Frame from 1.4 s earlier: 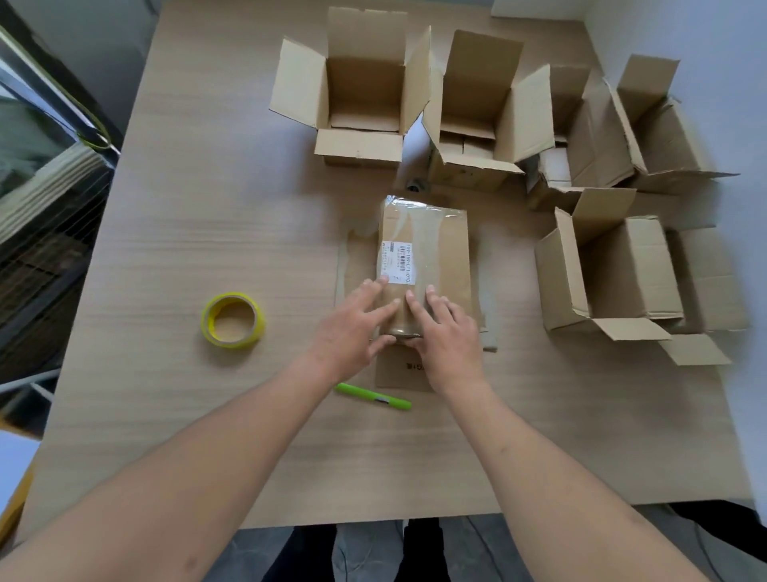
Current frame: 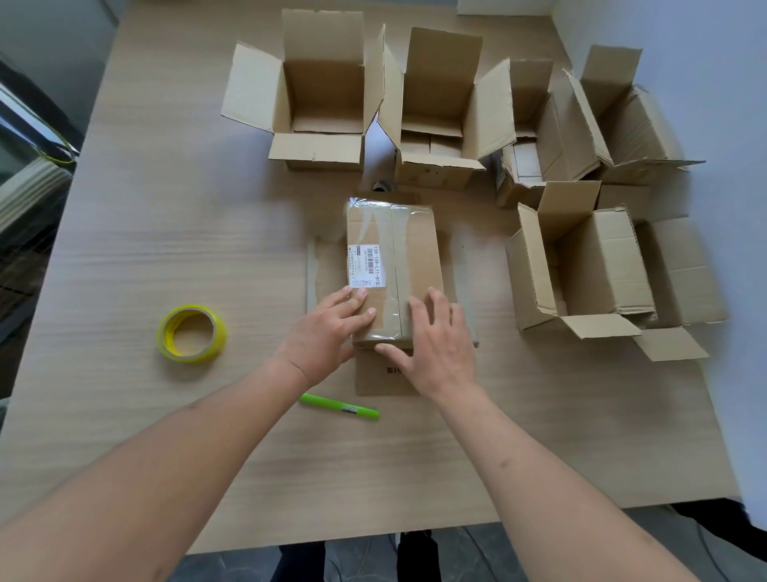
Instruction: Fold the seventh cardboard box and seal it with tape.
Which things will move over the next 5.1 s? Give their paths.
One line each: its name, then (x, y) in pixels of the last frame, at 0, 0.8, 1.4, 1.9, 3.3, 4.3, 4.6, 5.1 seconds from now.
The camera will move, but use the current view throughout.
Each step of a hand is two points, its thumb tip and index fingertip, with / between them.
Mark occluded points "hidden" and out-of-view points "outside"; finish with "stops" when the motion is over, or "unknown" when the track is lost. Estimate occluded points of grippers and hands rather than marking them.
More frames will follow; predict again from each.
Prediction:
brown cardboard box with white label: (392, 276) (383, 255) (389, 274) (396, 289) (439, 279) (443, 272) stops
green utility knife: (339, 407) (339, 407) (339, 407) (339, 407) (339, 407) (339, 407) (321, 398) (335, 374)
left hand: (346, 369)/(366, 321) (305, 333)/(306, 332) (431, 324)/(427, 320) (442, 368)/(439, 347) (435, 360)/(415, 287) (348, 347)/(339, 302) (291, 383)/(288, 340) (281, 384)/(272, 348)
right hand: (380, 349)/(418, 307) (416, 308)/(439, 280) (458, 334)/(437, 319) (480, 302)/(449, 312) (451, 336)/(467, 293) (387, 361)/(389, 362) (328, 408)/(333, 394) (334, 396)/(343, 396)

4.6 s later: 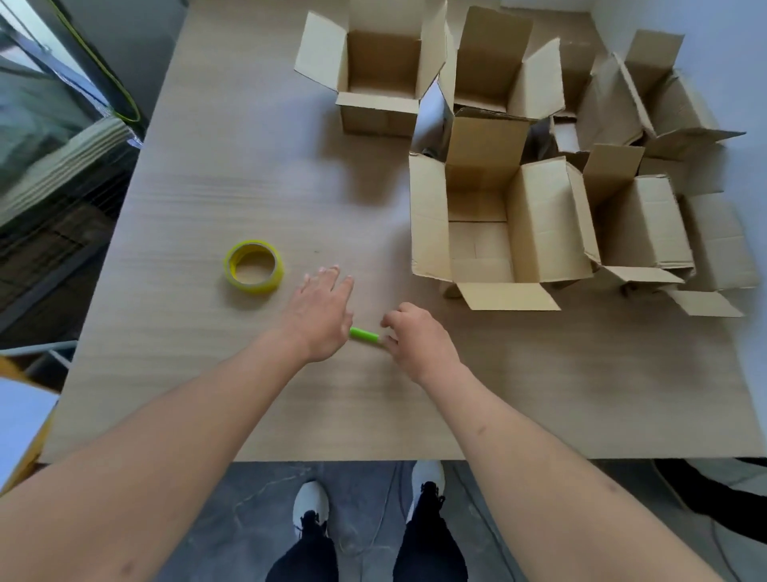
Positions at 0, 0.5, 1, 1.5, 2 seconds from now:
green utility knife: (368, 337) (379, 319) (396, 321) (406, 313) (401, 316)
left hand: (350, 309)/(347, 272) (336, 314)/(329, 282) (348, 317)/(339, 286) (361, 320)/(351, 291) (377, 331)/(371, 295)
right hand: (383, 335)/(385, 325) (385, 330)/(391, 333) (412, 341)/(403, 329) (416, 342)/(405, 315) (404, 335)/(411, 332)

